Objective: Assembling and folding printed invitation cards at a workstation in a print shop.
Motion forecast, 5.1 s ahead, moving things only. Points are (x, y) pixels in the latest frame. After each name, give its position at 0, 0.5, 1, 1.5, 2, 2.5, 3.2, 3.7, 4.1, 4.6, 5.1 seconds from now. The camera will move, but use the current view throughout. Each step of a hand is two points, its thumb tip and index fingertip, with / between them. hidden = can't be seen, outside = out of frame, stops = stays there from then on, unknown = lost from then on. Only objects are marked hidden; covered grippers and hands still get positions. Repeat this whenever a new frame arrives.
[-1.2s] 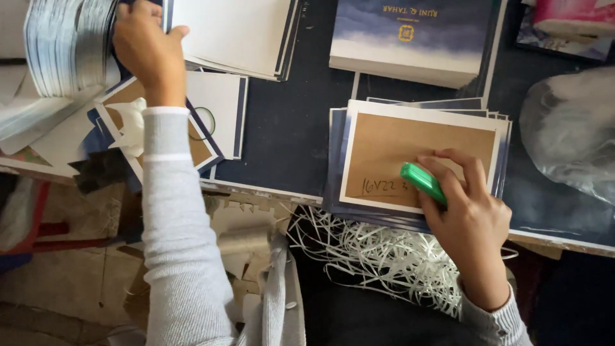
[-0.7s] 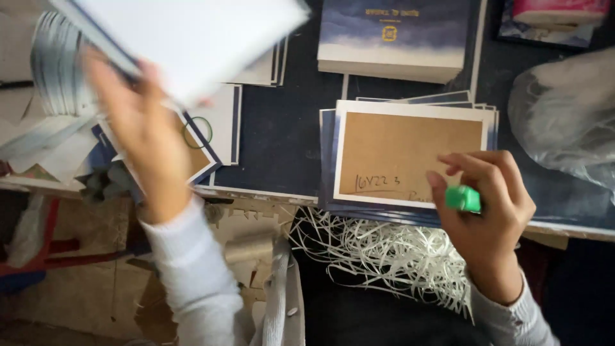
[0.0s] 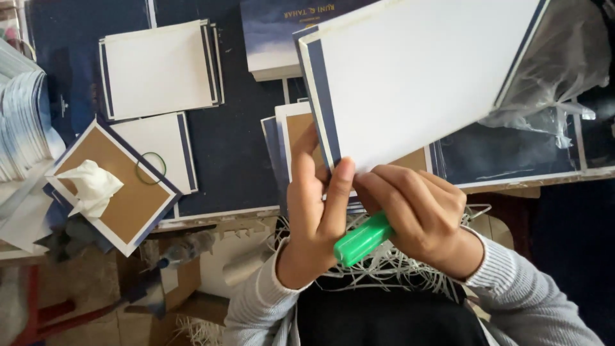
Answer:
blue and white gatefold invitation card: (413, 77) (469, 102) (380, 124) (69, 140) (151, 190) (463, 185) (368, 164) (350, 154) (348, 154) (346, 153) (354, 153)
green utility knife: (368, 237) (407, 249) (548, 202) (461, 246) (494, 283) (507, 243) (526, 181) (443, 156) (435, 151) (434, 152) (453, 159)
thin white tape backing strip: hidden hidden (526, 126) (313, 192) hidden hidden hidden hidden hidden hidden hidden
left hand: (347, 166)/(329, 120) (361, 204)/(384, 151) (280, 150)/(279, 136) (3, 168)/outside (67, 167)/(44, 137) (351, 163)/(367, 136) (294, 177)/(289, 179) (280, 161)/(275, 181) (277, 167)/(272, 188) (281, 165)/(275, 182) (287, 143)/(281, 163)
right hand: (357, 186)/(362, 174) (364, 204)/(377, 193) (509, 198)/(532, 176) (433, 264)/(440, 261) (453, 292)/(454, 288) (542, 186)/(553, 198) (456, 153)/(495, 115) (414, 135)/(425, 110) (411, 132)/(419, 109) (412, 132)/(420, 111) (424, 140)/(431, 118)

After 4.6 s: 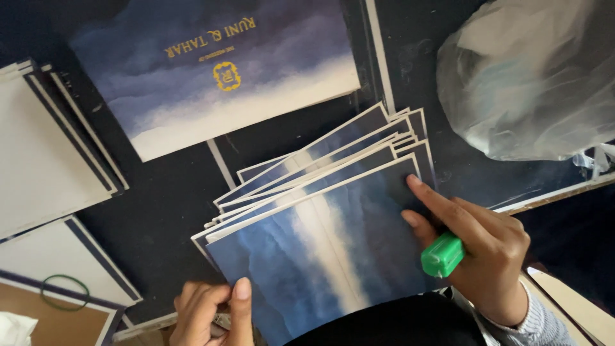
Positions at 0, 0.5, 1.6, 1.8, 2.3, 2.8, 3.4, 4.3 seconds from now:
blue and white gatefold invitation card: (325, 255) (336, 254) (333, 251) (335, 254) (324, 244) (326, 249) (328, 247) (331, 271)
green utility knife: (443, 256) (462, 238) (439, 226) (445, 216) (499, 222) (471, 234) (381, 147) (182, 246)
left hand: (244, 279)/(242, 301) (244, 277)/(243, 300) (255, 263)/(248, 296) (267, 277)/(242, 285) (280, 274)/(227, 279) (280, 273)/(230, 279) (294, 271)/(231, 299) outside/(226, 328)
right hand: (407, 210)/(416, 183) (420, 199)/(427, 173) (407, 211)/(413, 176) (417, 212)/(416, 171) (429, 249)/(430, 208) (425, 261)/(466, 197) (388, 151)/(388, 151) (213, 234)/(168, 252)

